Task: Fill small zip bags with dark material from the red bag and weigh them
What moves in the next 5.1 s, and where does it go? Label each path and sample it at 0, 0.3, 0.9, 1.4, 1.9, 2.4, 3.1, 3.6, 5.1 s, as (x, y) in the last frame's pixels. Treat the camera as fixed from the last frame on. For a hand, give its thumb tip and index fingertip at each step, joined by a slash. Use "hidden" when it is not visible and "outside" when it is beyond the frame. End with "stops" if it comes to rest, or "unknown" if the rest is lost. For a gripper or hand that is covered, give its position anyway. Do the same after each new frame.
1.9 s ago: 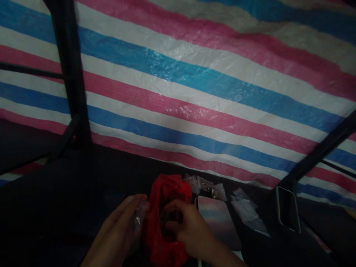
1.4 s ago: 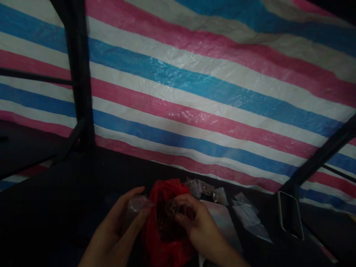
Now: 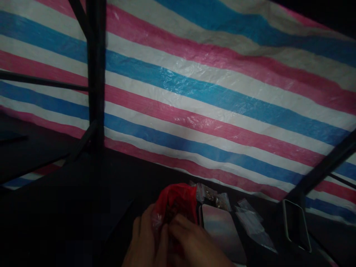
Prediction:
small clear zip bag: (156, 221) (146, 221) (146, 221) (143, 220) (144, 220) (145, 220) (153, 215) (150, 223) (148, 228)
small clear scoop cup: hidden (177, 232) (169, 222) (172, 216) (172, 217) (175, 216) (163, 210) (159, 219) (166, 247)
left hand: (161, 222)/(155, 208) (158, 220)/(152, 203) (158, 220)/(154, 201) (159, 214)/(154, 200) (160, 217)/(157, 202) (160, 216)/(156, 198) (152, 213)/(154, 195) (164, 216)/(159, 189) (160, 217)/(155, 210)
right hand: (173, 257)/(158, 243) (184, 248)/(169, 233) (182, 225)/(169, 212) (182, 226)/(168, 213) (180, 225)/(169, 212) (180, 223)/(168, 210) (166, 219)/(149, 211) (167, 221)/(141, 214) outside/(153, 251)

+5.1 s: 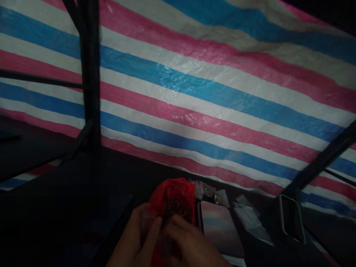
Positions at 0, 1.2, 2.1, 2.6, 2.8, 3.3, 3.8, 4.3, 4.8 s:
small clear zip bag: (147, 225) (141, 223) (146, 220) (146, 220) (144, 217) (151, 211) (159, 217) (149, 209) (163, 219)
small clear scoop cup: (166, 243) (177, 228) (171, 229) (171, 225) (174, 222) (173, 202) (167, 211) (167, 203) (170, 214)
left hand: (160, 214)/(155, 207) (148, 224)/(146, 197) (158, 226)/(154, 197) (159, 223)/(155, 196) (159, 220)/(154, 194) (160, 206)/(158, 193) (165, 216)/(164, 194) (155, 209)/(151, 188) (167, 222)/(168, 194)
right hand: (173, 263)/(153, 247) (187, 243)/(173, 223) (179, 242)/(165, 225) (179, 236)/(164, 220) (177, 235)/(165, 217) (176, 213)/(172, 196) (178, 218)/(154, 206) (173, 208)/(158, 199) (179, 215)/(159, 209)

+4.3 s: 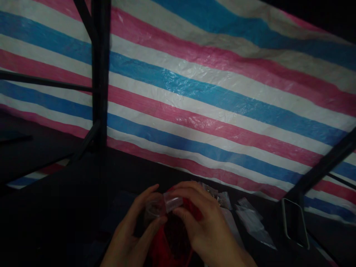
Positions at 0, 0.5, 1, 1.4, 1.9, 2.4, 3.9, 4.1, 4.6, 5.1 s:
small clear zip bag: (154, 208) (168, 218) (146, 222) (152, 219) (148, 215) (157, 213) (187, 230) (193, 218) (190, 214) (188, 215)
small clear scoop cup: (173, 202) (175, 213) (182, 218) (178, 218) (174, 217) (177, 203) hidden hidden hidden hidden
left hand: (161, 208)/(156, 189) (172, 221)/(173, 194) (155, 209)/(141, 198) (161, 216)/(155, 197) (161, 217)/(155, 196) (163, 209)/(158, 188) (181, 216)/(177, 191) (175, 215)/(173, 190) (161, 228)/(168, 206) (184, 224)/(184, 209)
right hand: (178, 207)/(164, 198) (184, 214)/(165, 208) (191, 227)/(174, 216) (186, 223)/(170, 206) (177, 229)/(166, 216) (179, 215)/(174, 201) (190, 249)/(189, 218) (193, 230)/(188, 212) (194, 213)/(187, 204) (194, 218)/(194, 211)

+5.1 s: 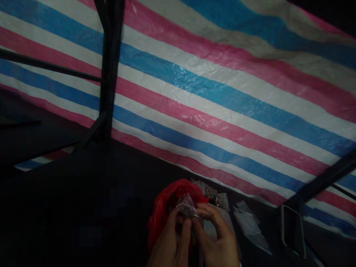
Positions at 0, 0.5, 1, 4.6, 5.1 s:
small clear zip bag: (187, 212) (192, 213) (194, 226) (232, 234) (216, 252)
left hand: (183, 221)/(184, 206) (182, 213)/(188, 201) (189, 211)/(193, 218) unknown
right hand: (193, 216)/(194, 209) (204, 216)/(198, 212) (207, 221)/(201, 222) (232, 230)/(232, 227) (216, 259)/(220, 245)

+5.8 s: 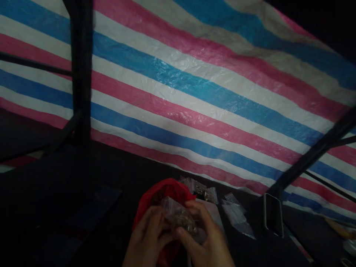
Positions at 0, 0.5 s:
small clear zip bag: (181, 219) (183, 204)
left hand: (164, 208)/(161, 209) (153, 202)/(147, 207)
right hand: (180, 229)/(183, 205) (180, 206)/(178, 202)

